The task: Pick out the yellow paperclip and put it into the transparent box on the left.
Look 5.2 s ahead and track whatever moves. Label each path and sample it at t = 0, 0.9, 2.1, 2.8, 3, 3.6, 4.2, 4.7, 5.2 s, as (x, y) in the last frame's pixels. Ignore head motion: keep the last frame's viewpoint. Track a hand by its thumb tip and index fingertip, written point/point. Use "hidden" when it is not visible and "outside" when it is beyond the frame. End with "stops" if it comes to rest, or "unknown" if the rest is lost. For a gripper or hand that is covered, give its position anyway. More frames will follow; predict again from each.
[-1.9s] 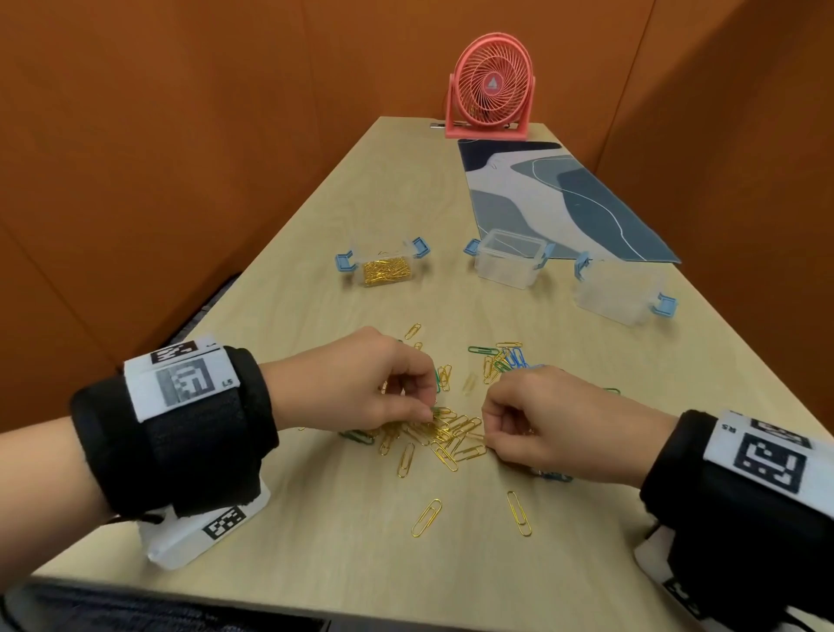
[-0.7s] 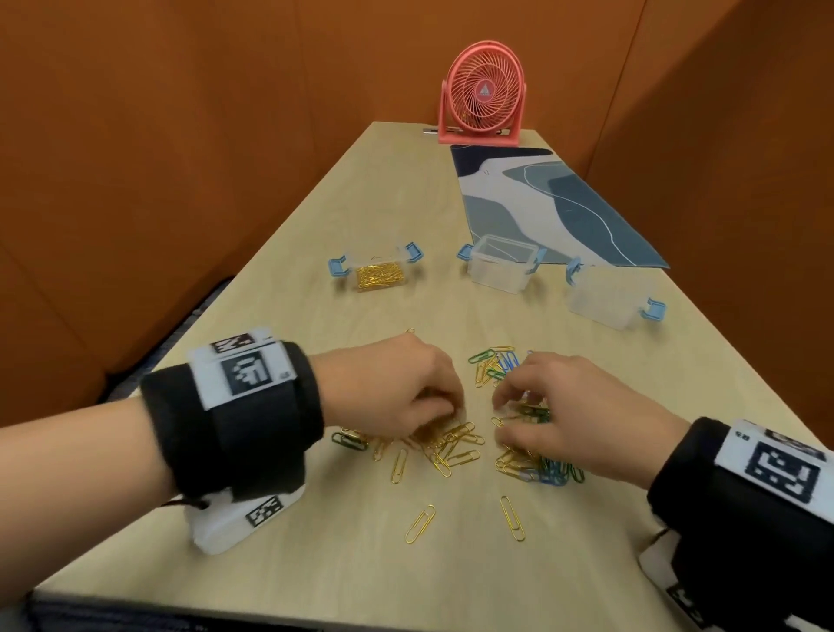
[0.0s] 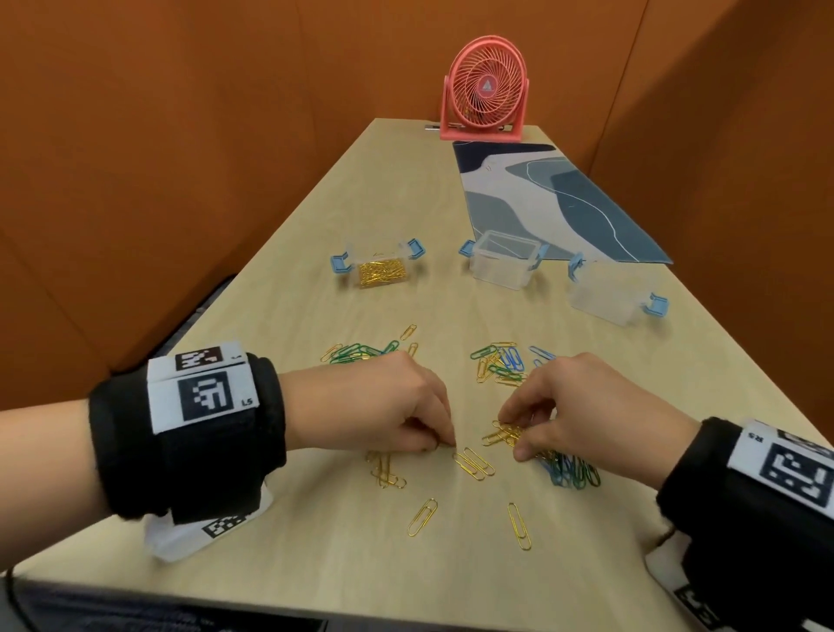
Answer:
bunch of yellow paperclips: (444, 423) (457, 409) (437, 441) (439, 381) (423, 393) (341, 372) (366, 400) (362, 295) hidden
left hand: (439, 443)/(462, 444) (466, 370)/(495, 388) (455, 471)/(466, 407) (436, 358)/(439, 379) (444, 359)/(464, 375) (393, 334)/(379, 356) (391, 344)/(416, 396) (389, 284)/(394, 297) (368, 192)/(369, 204)
right hand: (503, 452)/(486, 414) (455, 379)/(449, 371) (467, 471)/(455, 440) (448, 380)/(451, 386) (411, 378)/(413, 361) (384, 459)/(363, 403) (421, 366)/(416, 354) (485, 492)/(458, 411) (475, 492)/(448, 404)

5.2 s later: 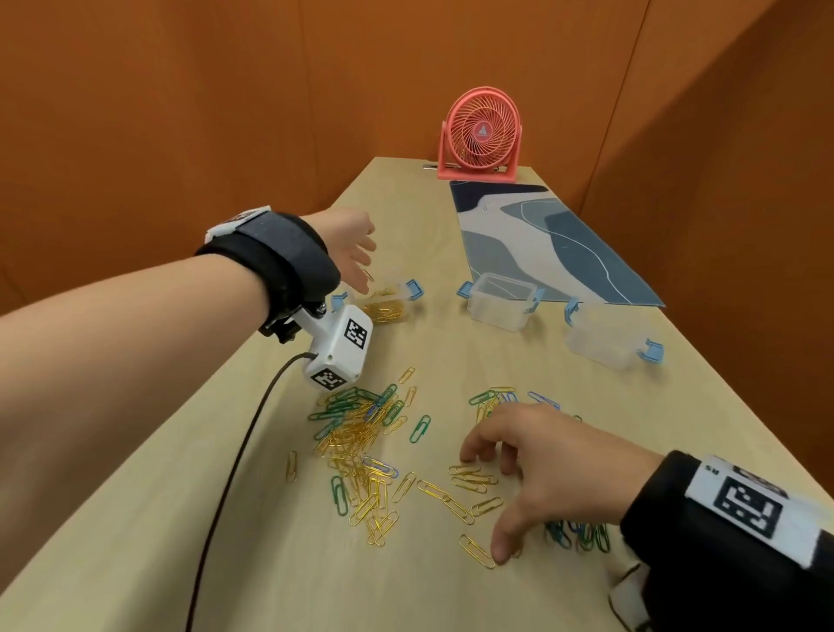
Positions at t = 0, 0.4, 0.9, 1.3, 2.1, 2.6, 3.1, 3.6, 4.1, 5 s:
left hand: (369, 236)/(369, 246) (390, 384)/(404, 376) (365, 452)/(381, 424) (370, 381)/(388, 385) (357, 424)/(379, 438) (351, 397)/(377, 406) (350, 428)/(384, 439) (328, 382)/(364, 394) (317, 388)/(353, 381) (332, 380)/(327, 385)
right hand: (475, 553)/(447, 454) (441, 543)/(438, 481) (426, 453)/(408, 438) (433, 434)/(407, 430) (449, 433)/(402, 394) (441, 438)/(388, 417) (437, 423)/(398, 401) (442, 447)/(389, 440) (482, 445)/(461, 441) (406, 437)/(359, 422)

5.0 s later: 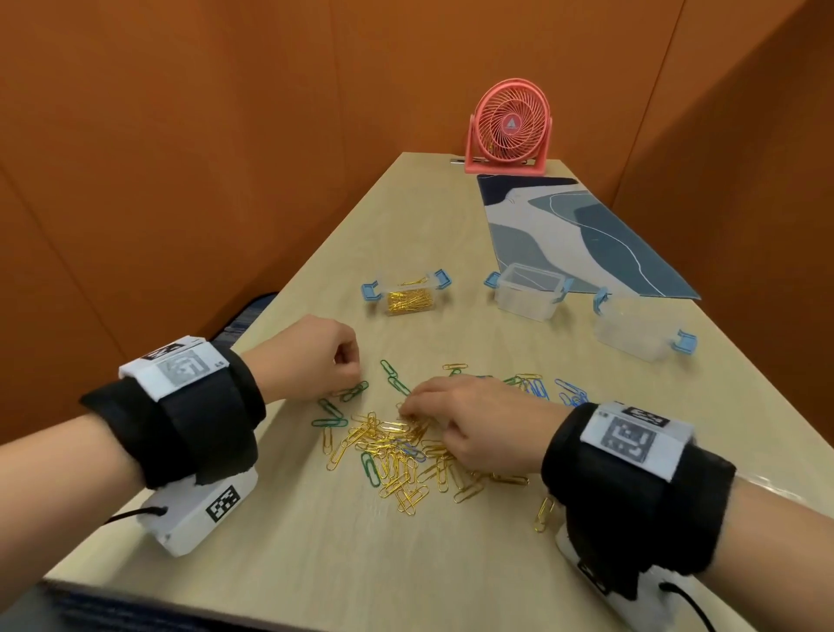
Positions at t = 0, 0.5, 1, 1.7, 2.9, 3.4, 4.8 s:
green paperclip: (370, 469) (370, 469) (370, 469) (374, 474) (345, 490) hidden hidden
left hand: (364, 362)/(359, 367) (363, 352)/(360, 354) (356, 385)/(366, 391) (378, 481)/(380, 465) (343, 498)/(342, 490) (376, 450)/(379, 440) (402, 398)/(394, 385)
right hand: (435, 417)/(390, 401) (472, 408)/(454, 397) (468, 497)/(468, 436) (425, 452)/(409, 437) (417, 437)/(406, 424) (416, 452)/(408, 428) (467, 515)/(460, 427)

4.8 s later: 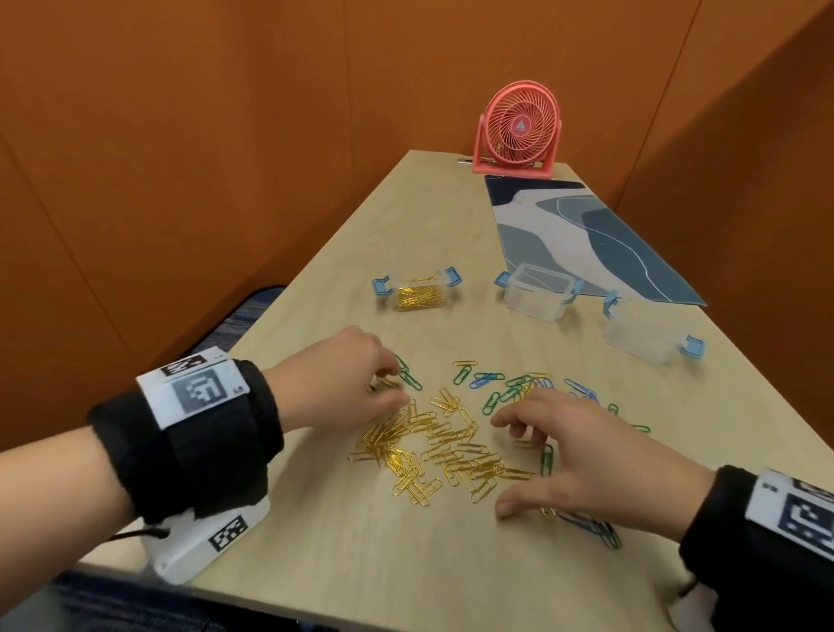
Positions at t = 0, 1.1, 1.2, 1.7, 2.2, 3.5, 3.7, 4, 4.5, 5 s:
bunch of yellow paperclips: (414, 440) (436, 442) (438, 430) (434, 402) (409, 253) hidden hidden hidden hidden hidden
blue paperclip: hidden hidden hidden hidden (580, 518) (562, 496) (559, 493) stops
left hand: (415, 392)/(406, 379) (432, 444)/(437, 432) (426, 421)/(427, 419) (451, 370)/(468, 383) (410, 237)/(429, 252) (425, 432)/(424, 435) (469, 389)/(470, 381) (468, 361)/(470, 356) (478, 348)/(472, 356) (501, 401)/(508, 390)
right hand: (482, 508)/(473, 422) (437, 439)/(434, 428) (445, 423)/(442, 415) (425, 394)/(418, 364) (483, 464)/(484, 426) (555, 518)/(551, 493) (539, 471)/(522, 474) (547, 400)/(519, 385) (546, 374)/(539, 381) (531, 405)/(529, 395)

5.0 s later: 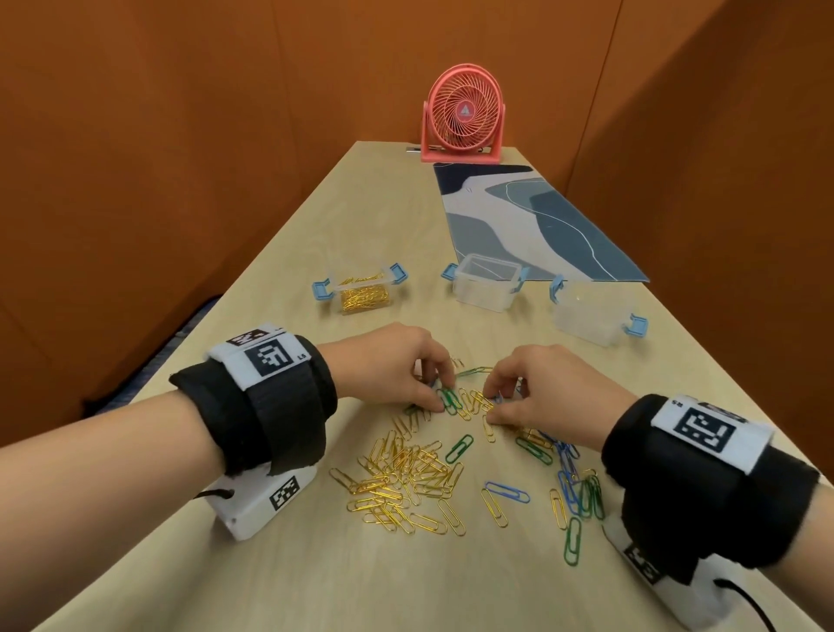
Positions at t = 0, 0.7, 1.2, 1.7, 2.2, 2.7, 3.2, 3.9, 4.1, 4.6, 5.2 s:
bunch of yellow paperclips: (397, 480) (397, 480) (397, 480) (397, 480) (397, 480) (397, 480) (414, 455) (409, 454) (392, 431) (388, 401) (348, 255)
left hand: (450, 403)/(457, 390) (454, 406)/(451, 393) (469, 397)/(477, 400) (478, 383)/(483, 387) (481, 396)/(497, 402) (434, 435)/(449, 405) (406, 493)/(431, 378) (406, 460)/(417, 449) (394, 435)/(400, 427) (410, 365)/(427, 387) (345, 212)/(368, 239)
right hand: (480, 404)/(478, 393) (473, 392)/(458, 393) (519, 372)/(491, 376) (539, 385)/(493, 370) (547, 386)/(523, 396) (473, 456)/(465, 429) (452, 447)/(451, 393) (417, 451)/(419, 447) (429, 428)/(434, 428) (384, 383)/(384, 367) (382, 588)/(360, 609)

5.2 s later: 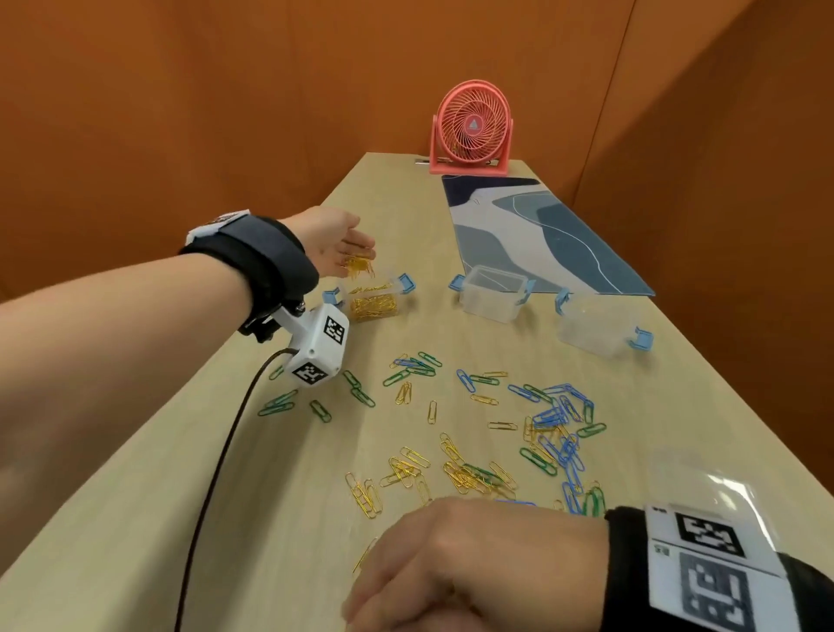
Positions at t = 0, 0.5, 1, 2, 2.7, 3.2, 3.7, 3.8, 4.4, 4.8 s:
yellow paperclip: (364, 558) (364, 558) (338, 565) hidden hidden hidden hidden hidden hidden hidden
left hand: (357, 223)/(377, 250) (350, 482)/(365, 470) (361, 556)/(365, 535) (488, 467)/(486, 459) (483, 428)/(483, 432) (532, 425)/(560, 433) (499, 429)/(534, 437) (485, 416)/(510, 434) (477, 416)/(509, 439) (486, 431)/(538, 462)
right hand: (388, 591)/(366, 612) (448, 499)/(415, 468) (528, 482)/(524, 474) (527, 411)/(529, 421) (567, 461)/(550, 461) (590, 427)/(552, 434) (585, 444)/(549, 456) (598, 436)/(564, 449) (602, 442)/(564, 463) (602, 447)/(554, 471)

